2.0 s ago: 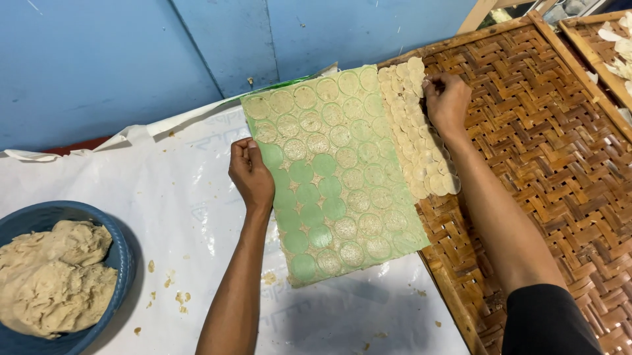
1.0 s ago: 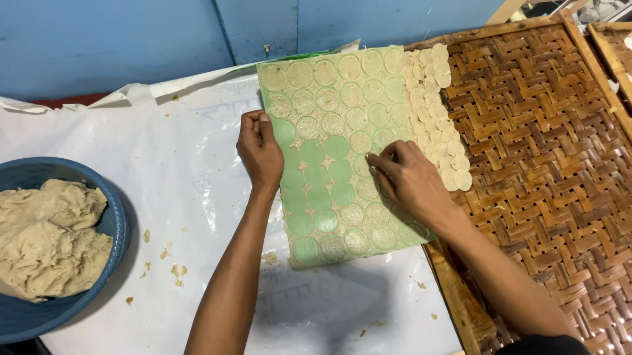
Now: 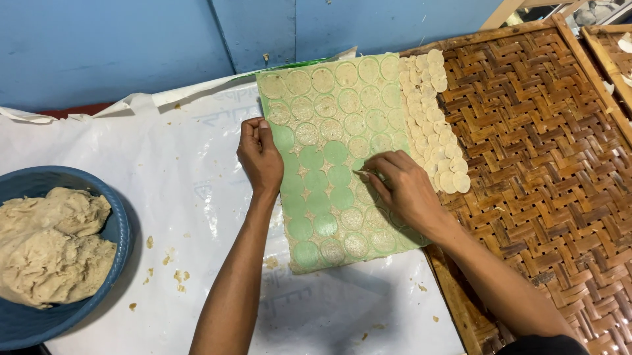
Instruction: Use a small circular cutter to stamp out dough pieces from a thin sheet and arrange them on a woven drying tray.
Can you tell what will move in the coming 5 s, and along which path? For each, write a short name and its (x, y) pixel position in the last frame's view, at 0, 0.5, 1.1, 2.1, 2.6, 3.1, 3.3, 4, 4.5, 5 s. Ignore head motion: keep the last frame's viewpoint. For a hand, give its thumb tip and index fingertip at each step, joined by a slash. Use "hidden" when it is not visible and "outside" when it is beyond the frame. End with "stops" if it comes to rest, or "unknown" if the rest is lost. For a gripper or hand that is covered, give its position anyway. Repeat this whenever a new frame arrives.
round dough piece: (361, 173) (421, 132) (446, 94) (440, 96) stops
round dough piece: (365, 193) (365, 193) (365, 193) (365, 193) (367, 196) (368, 202) (394, 175) (449, 106) (442, 108) (442, 108)
right hand: (369, 175)/(367, 170) (428, 131)/(428, 126) (445, 92)/(449, 88) (376, 203)/(371, 193) (373, 197)/(370, 182) (382, 204)/(377, 198) (410, 176)/(406, 168) (451, 103)/(454, 99) (411, 150)/(414, 136) (357, 223)/(354, 217)

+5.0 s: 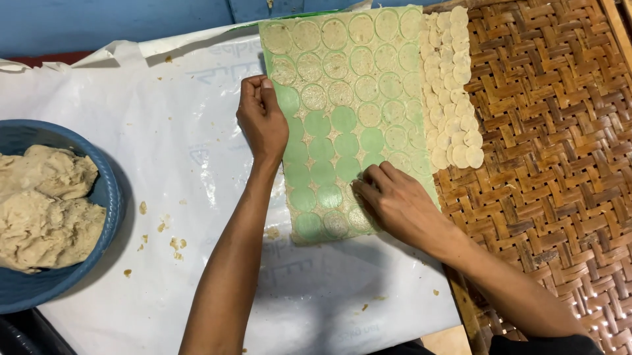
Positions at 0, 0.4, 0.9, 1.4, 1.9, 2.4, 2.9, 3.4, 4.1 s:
green plastic sheet with dough circles: (349, 123) (349, 125) (351, 123) (356, 124) (355, 124) (340, 114) (340, 116) (341, 118) (346, 110)
round dough piece: (354, 192) (357, 193) (401, 163) (473, 87) stops
round dough piece: (360, 219) (360, 219) (360, 219) (360, 219) (360, 219) (360, 219) (367, 211) (366, 210) (482, 105)
right hand: (364, 195)/(361, 188) (362, 190)/(366, 186) (420, 162)/(417, 152) (480, 87)/(486, 82) (474, 91)/(494, 71) (376, 205)/(369, 194) (374, 212)/(375, 203) (371, 215)/(372, 210) (479, 101)/(486, 98)

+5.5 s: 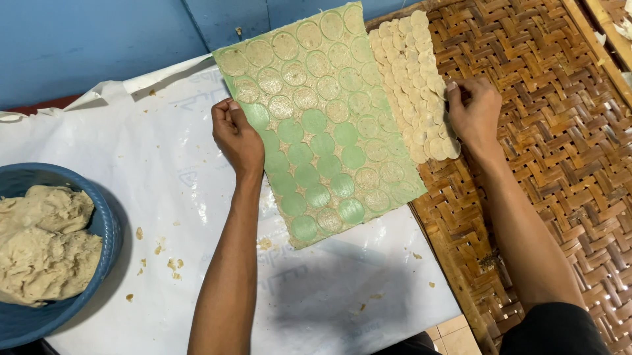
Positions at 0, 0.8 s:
round dough piece: (445, 97) (432, 101)
left hand: (233, 105)/(238, 102) (222, 97)/(226, 91)
right hand: (450, 87)/(451, 80) (404, 141)/(409, 126)

